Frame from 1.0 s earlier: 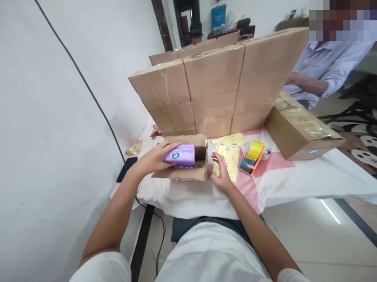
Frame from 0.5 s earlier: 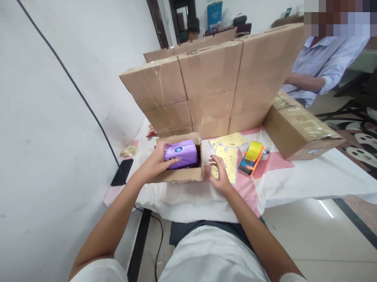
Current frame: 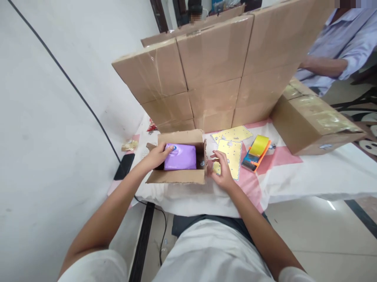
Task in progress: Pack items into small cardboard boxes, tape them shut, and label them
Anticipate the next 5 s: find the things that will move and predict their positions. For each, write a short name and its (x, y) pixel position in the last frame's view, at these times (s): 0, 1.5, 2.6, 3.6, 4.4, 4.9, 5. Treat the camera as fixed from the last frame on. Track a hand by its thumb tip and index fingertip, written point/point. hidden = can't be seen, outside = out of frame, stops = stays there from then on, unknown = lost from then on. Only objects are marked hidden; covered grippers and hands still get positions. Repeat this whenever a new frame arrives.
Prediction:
small cardboard box: (179, 166) (183, 157) (181, 160) stops
orange tape dispenser with yellow roll: (257, 153) (257, 153) (227, 167) (250, 160) (232, 174) (256, 164) (253, 160)
strip of clear tape: hidden hidden hidden (239, 196) (227, 198) (208, 190) (206, 187)
left hand: (174, 147)/(171, 150) (185, 169)/(183, 153) (226, 183)/(225, 182) (238, 211)/(233, 213) (232, 199)/(232, 198) (209, 187)/(211, 185) (205, 185)/(207, 181)
right hand: (212, 171)/(213, 152) (219, 153)/(216, 141) (239, 164)/(228, 157) (270, 148)/(254, 148) (238, 160)/(230, 168) (274, 153)/(259, 150) (261, 153)/(255, 148)

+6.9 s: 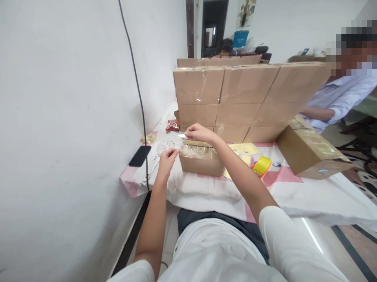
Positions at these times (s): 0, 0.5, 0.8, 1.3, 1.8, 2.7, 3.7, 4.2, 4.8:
left hand: (179, 150)/(180, 153) (179, 153)/(177, 158) (180, 153)/(176, 160) (180, 152)/(183, 148) stops
right hand: (184, 135)/(189, 139) (188, 140)/(188, 144) (188, 142)/(189, 145) (186, 141)/(189, 137) (186, 143)/(182, 145) (183, 142)/(185, 142) unknown

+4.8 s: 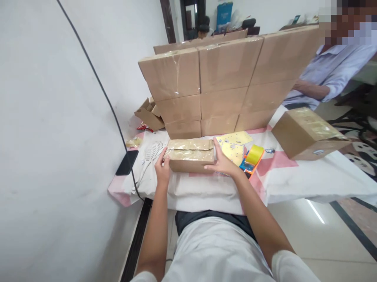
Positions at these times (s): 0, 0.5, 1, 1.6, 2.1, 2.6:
small cardboard box: (190, 155) (290, 165) (349, 175) (302, 129) stops
left hand: (167, 156)/(167, 148) (174, 159)/(176, 151) (186, 160)/(187, 155) (188, 160)/(189, 156) (152, 121)/(144, 115) (149, 113)/(147, 113)
right hand: (204, 168)/(212, 139) (309, 200)/(367, 182) (336, 190)/outside (293, 139)/(342, 135) (294, 158)/(294, 160) (298, 156)/(299, 162)

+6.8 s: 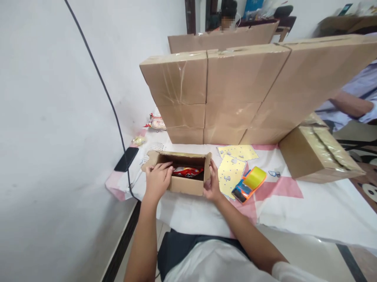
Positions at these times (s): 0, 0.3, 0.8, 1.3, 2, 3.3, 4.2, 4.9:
small cardboard box: (181, 174) (183, 169) (182, 170) (183, 165) (181, 168) (181, 169) (181, 167) (178, 167)
left hand: (170, 168)/(175, 170) (174, 166)/(179, 161) (173, 168)/(177, 163) (173, 165)/(178, 161) (158, 165)/(150, 155) (164, 163)/(158, 148) (186, 171)/(188, 164) (235, 192)/(235, 190)

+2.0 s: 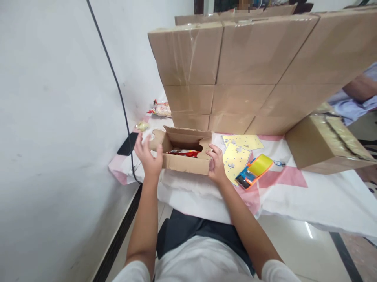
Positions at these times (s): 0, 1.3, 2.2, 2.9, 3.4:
left hand: (163, 146)/(156, 135) (169, 145)/(163, 129) (192, 153)/(193, 148) (240, 176)/(240, 175) (252, 176)/(250, 180)
right hand: (203, 166)/(205, 152) (211, 162)/(215, 146) (260, 165)/(251, 165) (265, 168)/(252, 170) (273, 161)/(262, 170)

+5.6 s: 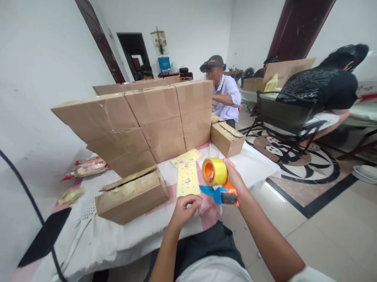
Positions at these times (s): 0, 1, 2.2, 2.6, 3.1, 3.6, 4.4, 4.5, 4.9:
orange tape dispenser with yellow roll: (219, 182) (206, 167) stops
strip of clear tape: (201, 201) (171, 199) (105, 201) hidden hidden hidden hidden hidden hidden
small cartoon sticker: hidden hidden hidden hidden hidden hidden (172, 168) (167, 171) (163, 182)
left hand: (199, 203)/(201, 206) (173, 201)/(166, 183) (112, 210)/(112, 203) (111, 211)/(108, 202) (113, 214)/(95, 210) (115, 217)/(91, 217) stops
right hand: (221, 157)/(216, 163) (170, 198)/(171, 199) (104, 196)/(108, 187) (158, 155)/(160, 157) (189, 169)/(187, 171) (186, 170)/(184, 171) (170, 166)/(171, 162) (167, 172)/(167, 166) (165, 181)/(163, 183)

